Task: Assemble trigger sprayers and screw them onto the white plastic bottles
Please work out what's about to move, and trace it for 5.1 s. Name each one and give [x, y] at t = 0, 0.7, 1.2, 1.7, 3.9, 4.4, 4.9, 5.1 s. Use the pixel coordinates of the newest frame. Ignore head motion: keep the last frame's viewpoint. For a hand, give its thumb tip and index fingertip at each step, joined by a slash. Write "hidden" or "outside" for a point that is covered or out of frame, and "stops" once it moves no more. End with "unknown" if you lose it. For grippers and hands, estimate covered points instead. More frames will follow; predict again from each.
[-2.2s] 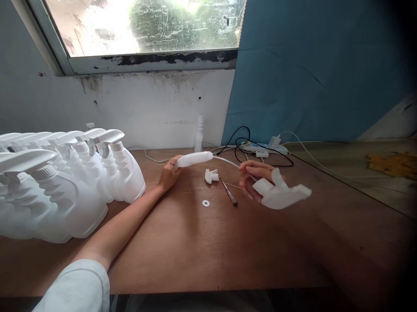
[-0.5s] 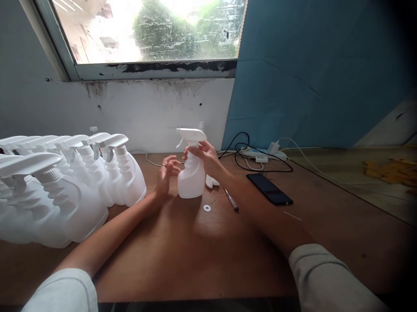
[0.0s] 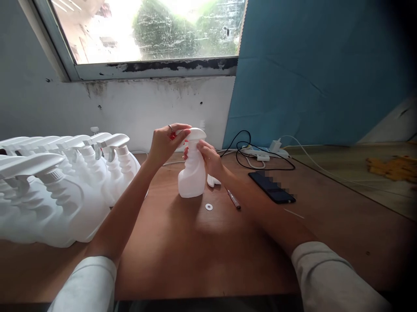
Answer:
white plastic bottle: [192, 178] [192, 180] [191, 180] [190, 180] hidden hidden [92, 214] [92, 214]
white trigger sprayer: [194, 135] [195, 137] [193, 137] [193, 139] hidden hidden [63, 166] [63, 166]
right hand: [196, 144]/[189, 147] [186, 147]/[190, 142] [188, 148]/[188, 145] [192, 147]/[188, 146] [217, 128]/[214, 118] [222, 143]/[221, 146] unknown

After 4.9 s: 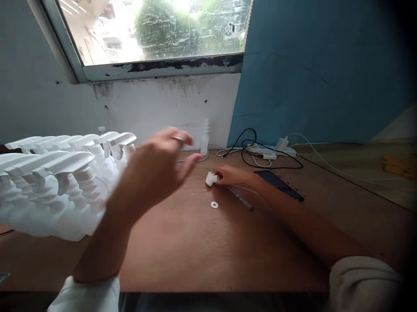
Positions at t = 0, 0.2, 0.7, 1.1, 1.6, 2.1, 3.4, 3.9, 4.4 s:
white trigger sprayer: [211, 179] [210, 179] [203, 185] [209, 193] [209, 194] [209, 193] [211, 197] stops
small white ring gasket: [214, 205] [214, 205] [211, 200] [210, 185] [208, 193] [208, 192] [209, 196] stops
thin screwdriver: [242, 199] [242, 199] [233, 198] [227, 197] [221, 197] [220, 198] [220, 202] [219, 197] [239, 199]
left hand: [195, 165]/[194, 147] [219, 190]/[218, 165] [213, 190]/[204, 185] [220, 200]/[215, 194] [219, 203]/[219, 196] [218, 204]/[221, 194] [220, 205]/[222, 198] [219, 204]/[220, 198] [221, 205]/[213, 199]

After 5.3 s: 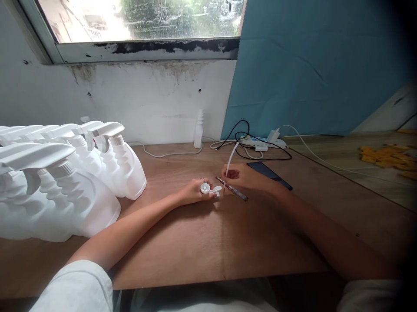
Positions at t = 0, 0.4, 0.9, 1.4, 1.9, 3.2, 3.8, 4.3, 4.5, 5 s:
white plastic bottle: [198, 131] [198, 131] [198, 131] [198, 131] [198, 131] [198, 131] [200, 130] [200, 130] [193, 135] [203, 162]
white trigger sprayer: [208, 189] [208, 189] [209, 190] [209, 191] [208, 190] [205, 189] [229, 207] [226, 204] [221, 203] outside
thin white dip tube: [231, 156] [240, 143] [239, 153] [235, 155] [242, 175] [213, 151] [217, 164] [214, 171] [217, 172] [291, 105]
left hand: [216, 197]/[212, 192] [217, 197]/[218, 187] [218, 198]/[211, 195] [218, 199]/[215, 196] [217, 198]/[216, 195] [218, 196]/[216, 188] [204, 151]/[203, 142] [200, 145]/[200, 141] [191, 150]/[191, 149] [188, 178]/[185, 182]
right hand: [224, 182]/[225, 181] [218, 175]/[216, 175] [209, 182]/[209, 184] [207, 184]/[207, 186] [209, 187]/[208, 192] [204, 183]/[204, 189] [219, 188]/[223, 193] [233, 194]/[214, 200] [226, 195]/[216, 194] [406, 48]/[398, 46]

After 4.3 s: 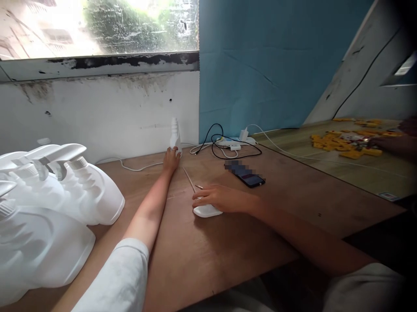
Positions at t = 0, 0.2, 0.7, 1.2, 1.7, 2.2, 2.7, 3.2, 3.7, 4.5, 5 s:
white plastic bottle: [175, 139] [168, 145] [177, 172] [180, 174] [179, 174] [179, 174] [182, 175] [182, 176] [182, 176] [180, 177] [175, 183]
white trigger sprayer: [207, 211] [200, 211] [326, 51] [304, 52] [269, 51] [249, 49] [291, 16] [258, 24] [247, 37] [171, 131] [170, 135]
thin white dip tube: [190, 179] [191, 181] [229, 118] [222, 125] [200, 120] [193, 117] [205, 116] [199, 118] [198, 127] hidden hidden
left hand: [178, 153]/[178, 149] [169, 159]/[169, 158] [167, 190]/[164, 195] [169, 190]/[167, 195] [171, 192]/[167, 196] [172, 192]/[167, 196] [173, 193]/[169, 198] [174, 194]/[171, 197] [173, 193]/[171, 197] [173, 193]/[169, 197] [166, 133]/[158, 125]
right hand: [212, 198]/[195, 208] [204, 202]/[195, 203] [297, 68]/[295, 65] [272, 79]/[267, 75] [238, 75]/[239, 79] [226, 63]/[228, 75] [245, 45]/[240, 59] [222, 63]/[221, 76] [227, 56]/[223, 75] [170, 141]/[172, 135] [165, 150]/[165, 150]

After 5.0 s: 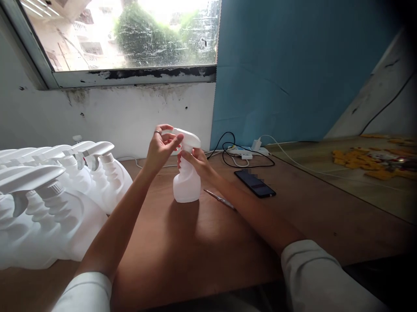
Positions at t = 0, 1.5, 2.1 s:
white trigger sprayer: [186, 140] [180, 145] [179, 145]
left hand: [183, 138]/[176, 130] [175, 146]/[173, 142] [174, 146]/[171, 143]

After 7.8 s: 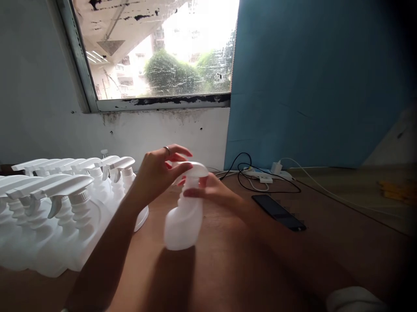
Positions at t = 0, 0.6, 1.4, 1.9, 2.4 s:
white plastic bottle: [184, 221] [211, 191] [194, 166] [200, 161] [199, 165]
white trigger sprayer: [192, 170] [243, 124] [347, 92] [262, 121] [202, 198]
thin white dip tube: hidden hidden [265, 157] [261, 181] hidden
left hand: [190, 162]/[187, 153] [209, 184]/[215, 194] [196, 172]/[191, 171] [204, 172]/[196, 170] [205, 194]/[203, 188]
right hand: [186, 193]/[181, 179] [242, 138]/[234, 139] [325, 113]/[315, 97] [264, 129]/[258, 132] unknown

